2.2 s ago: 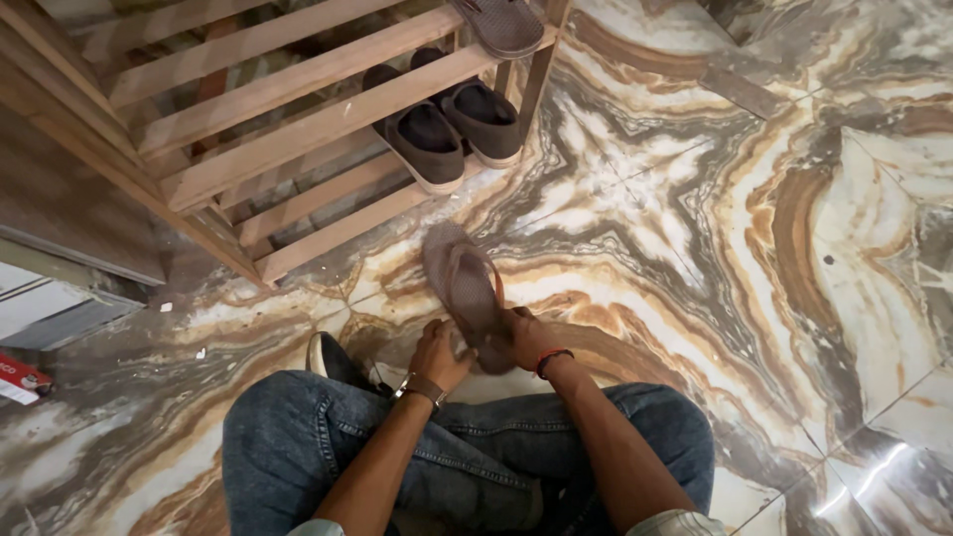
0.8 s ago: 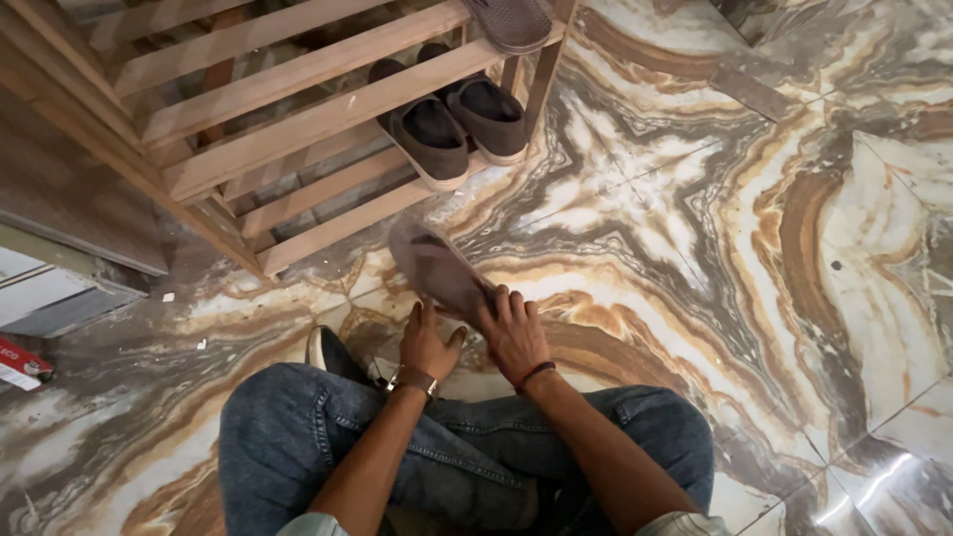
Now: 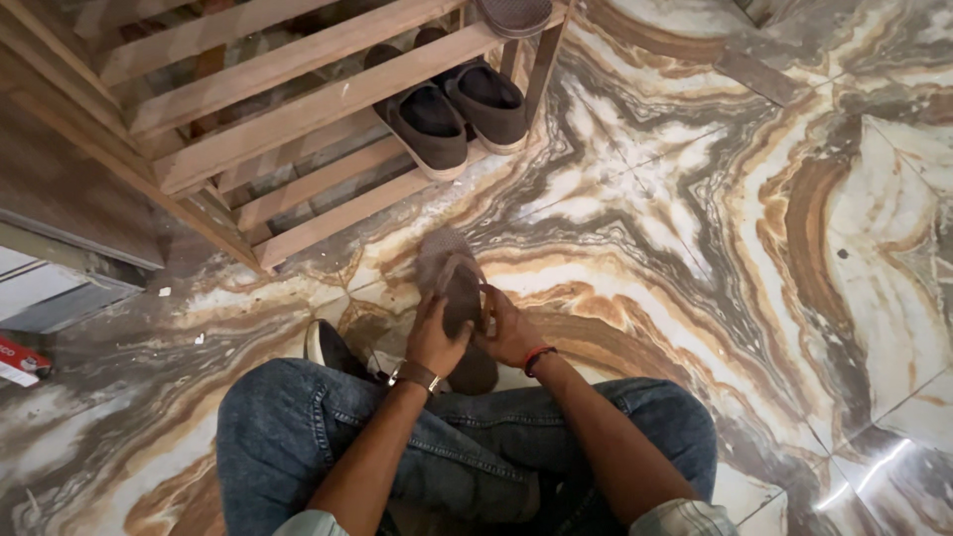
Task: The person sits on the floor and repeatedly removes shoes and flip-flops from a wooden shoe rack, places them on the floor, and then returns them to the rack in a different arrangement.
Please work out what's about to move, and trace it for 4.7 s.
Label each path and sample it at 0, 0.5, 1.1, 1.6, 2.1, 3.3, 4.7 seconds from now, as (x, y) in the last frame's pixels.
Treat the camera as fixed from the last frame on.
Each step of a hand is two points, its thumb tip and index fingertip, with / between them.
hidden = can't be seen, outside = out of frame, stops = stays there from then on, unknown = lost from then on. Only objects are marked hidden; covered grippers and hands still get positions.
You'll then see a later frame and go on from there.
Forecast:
brown flip-flop: (456, 305) (451, 311) (456, 288) (461, 283) (393, 113) outside (425, 2)
left hand: (469, 323)/(443, 293) (472, 323)/(437, 281) (464, 354)/(415, 298) (476, 347)/(433, 298) (445, 247)/(391, 185) (469, 78)/(431, 42) (466, 364)/(461, 335)
right hand: (472, 330)/(484, 283) (481, 325)/(479, 285) (477, 328)/(483, 299) (517, 278)/(525, 262) (565, 258)/(575, 239) (527, 258)/(536, 232) (488, 303)/(493, 293)

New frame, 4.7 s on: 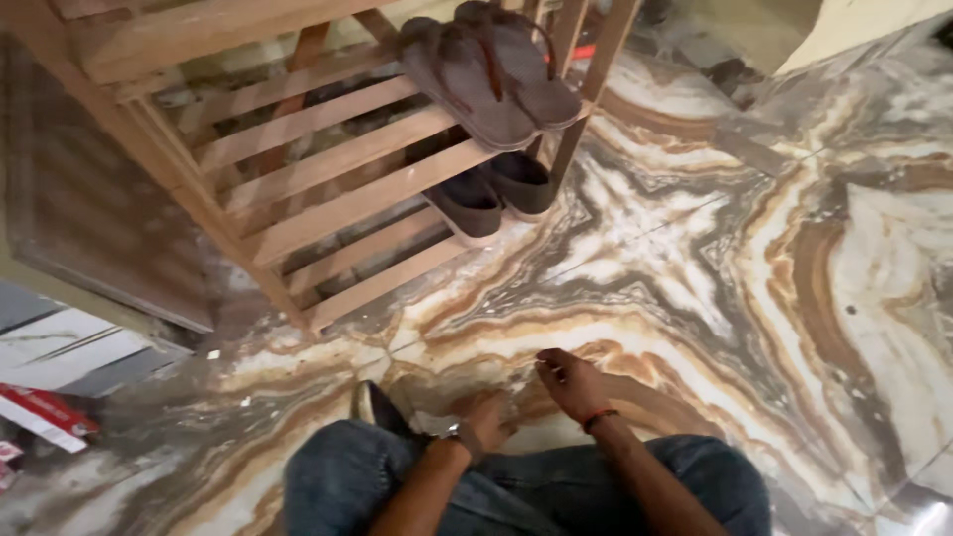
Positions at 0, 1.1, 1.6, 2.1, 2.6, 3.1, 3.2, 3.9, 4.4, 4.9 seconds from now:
dark brown loafer: (465, 198) (467, 249) (499, 328) (493, 329) (497, 326) (496, 327) (496, 327) (492, 315) (503, 343) (352, 201)
left hand: (517, 427)/(509, 397) (509, 403)/(493, 371) (517, 421)/(482, 392) (519, 409)/(476, 368) (525, 403)/(490, 360) (528, 402)/(489, 357) (526, 404)/(487, 358) (506, 382)/(462, 353) (502, 370)/(484, 365) (387, 316)/(359, 336)
right hand: (539, 366)/(540, 356) (490, 289)/(503, 289) (548, 389)/(551, 366) (525, 397)/(530, 357) (527, 394)/(531, 359) (529, 392)/(532, 360) (529, 392)/(532, 359) (525, 392)/(529, 364) (566, 344)/(572, 331) (568, 345)/(572, 333)

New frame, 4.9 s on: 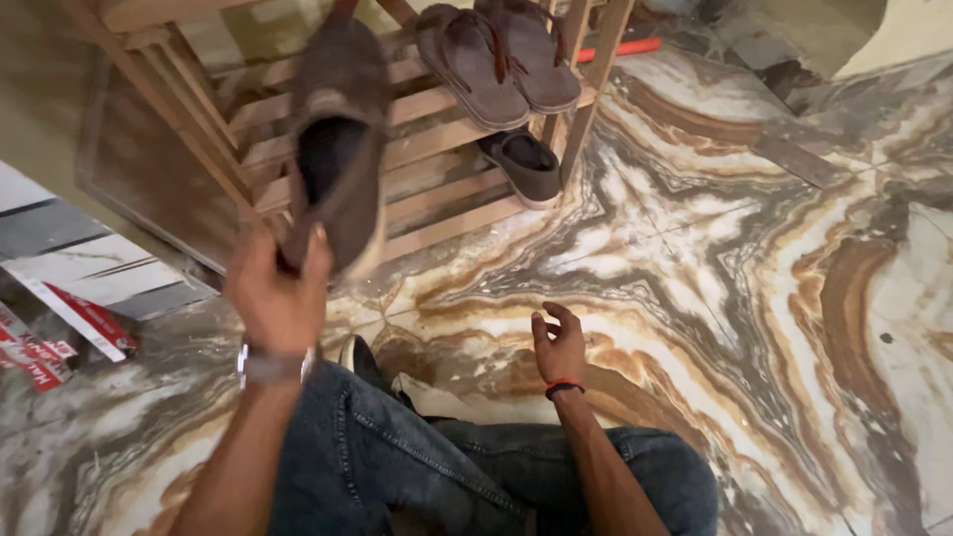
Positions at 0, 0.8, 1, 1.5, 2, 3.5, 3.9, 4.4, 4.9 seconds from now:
dark brown loafer: (338, 146) (262, 112) stops
dark brown loafer: (524, 165) (524, 165) (524, 165) (524, 165) (524, 165) (493, 306) (496, 303) stops
left hand: (317, 234)/(291, 248) (299, 176)/(272, 191) (404, 254)/(400, 261) (481, 372)/(472, 355) (470, 371)/(466, 352) (488, 372)/(469, 347) (492, 374)/(475, 339) (487, 358)/(467, 345) (492, 366)/(460, 338)
right hand: (536, 315)/(545, 305) (517, 325)/(526, 314) (511, 328)/(521, 316) (506, 342)/(513, 332) (519, 252)/(535, 228) (517, 341)/(522, 336) (511, 342)/(525, 334) (516, 340)/(524, 334) (511, 341)/(513, 338)

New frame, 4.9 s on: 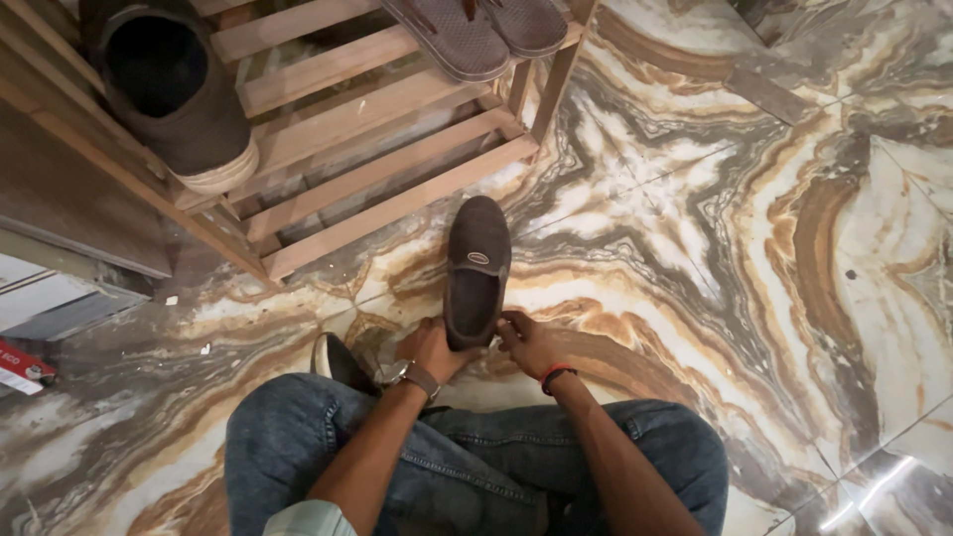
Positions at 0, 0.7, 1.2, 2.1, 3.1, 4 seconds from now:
brown flip-flop: (451, 33) (451, 33) (451, 33) (451, 33) (423, 23) (472, 283)
dark brown loafer: (476, 272) (443, 291) (289, 55) stops
left hand: (486, 352)/(448, 325) (460, 369)/(427, 387) (341, 101)/(290, 130) (468, 376)/(457, 356) (459, 363)/(445, 342) (452, 349)/(436, 334)
right hand: (502, 321)/(502, 316) (531, 294)/(529, 295) (514, 307)/(517, 302) (496, 326)/(503, 323) (419, 79)/(460, 50) (489, 352)/(507, 319)

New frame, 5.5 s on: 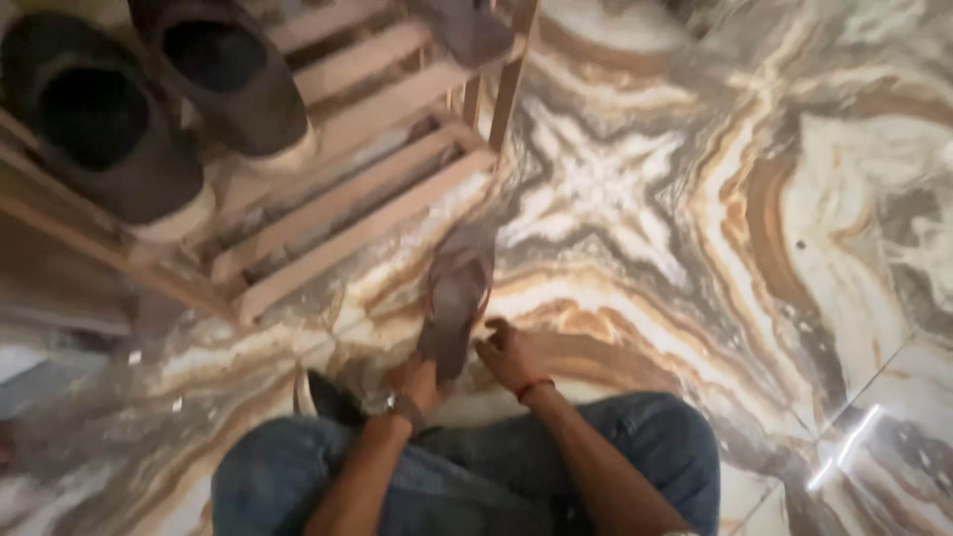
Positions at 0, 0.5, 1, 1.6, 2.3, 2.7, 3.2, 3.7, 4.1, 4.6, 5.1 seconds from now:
brown flip-flop: (459, 298) (429, 300) (429, 304) (445, 297) (457, 297) (458, 298) (456, 297) (447, 299) (448, 292) stops
brown flip-flop: (468, 27) (468, 27) (444, 10) (536, 264) (534, 274) (529, 290) (532, 284) (505, 290) stops
left hand: (445, 377)/(432, 361) (434, 388)/(424, 383) (433, 387)/(423, 380) (446, 382)/(431, 369) (450, 388)/(436, 363) (452, 390)/(436, 367) (453, 367)/(437, 331) (461, 364)/(436, 315) (463, 366)/(437, 319) (459, 353)/(440, 324) (478, 305)/(466, 307)
right hand: (476, 335)/(486, 314) (468, 99)/(472, 47) (475, 79)/(474, 50) (535, 338)/(534, 323) (534, 304)/(555, 287) (542, 306)/(556, 308) (545, 301)/(556, 288) (517, 322)/(524, 303) (520, 317)/(526, 300) (535, 297)/(538, 289) (539, 276)/(542, 276)

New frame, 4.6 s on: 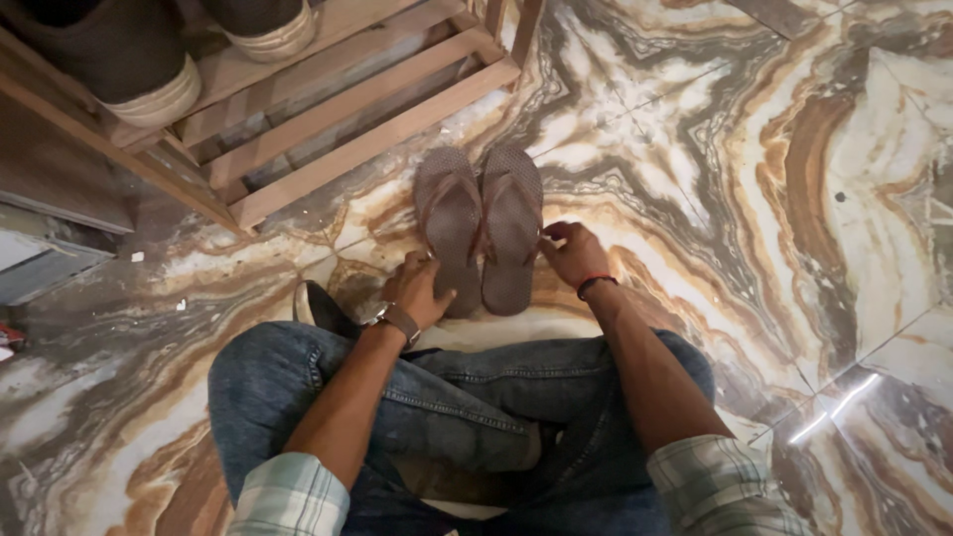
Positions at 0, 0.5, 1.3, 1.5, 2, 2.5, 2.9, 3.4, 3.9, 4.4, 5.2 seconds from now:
brown flip-flop: (448, 228) (451, 222) (454, 220) (457, 220) (457, 225) (406, 193) (297, 170) (246, 152) (247, 151) (232, 153) (238, 152)
brown flip-flop: (509, 228) (513, 228) (516, 224) (520, 224) (519, 225) (476, 186) (362, 141) (305, 129) (304, 125) (294, 114) (309, 122)
left hand: (453, 291)/(437, 260) (479, 245)/(467, 246) (486, 224)/(475, 223) (492, 229)/(472, 238) (496, 226)/(475, 234) (447, 187)/(429, 197) (332, 130)/(317, 133) (264, 100)/(244, 93) (258, 95)/(239, 90) (351, 178)/(326, 161) (344, 190)/(316, 170)
right hand: (540, 242)/(545, 235) (546, 219)/(549, 220) (554, 215)/(557, 217) (551, 223)/(555, 223) (553, 220)/(557, 218) (556, 208)/(558, 212) (547, 218)/(551, 223) (528, 219)/(530, 218) (522, 224)/(528, 220) (523, 224)/(527, 217) (528, 230)/(534, 219)

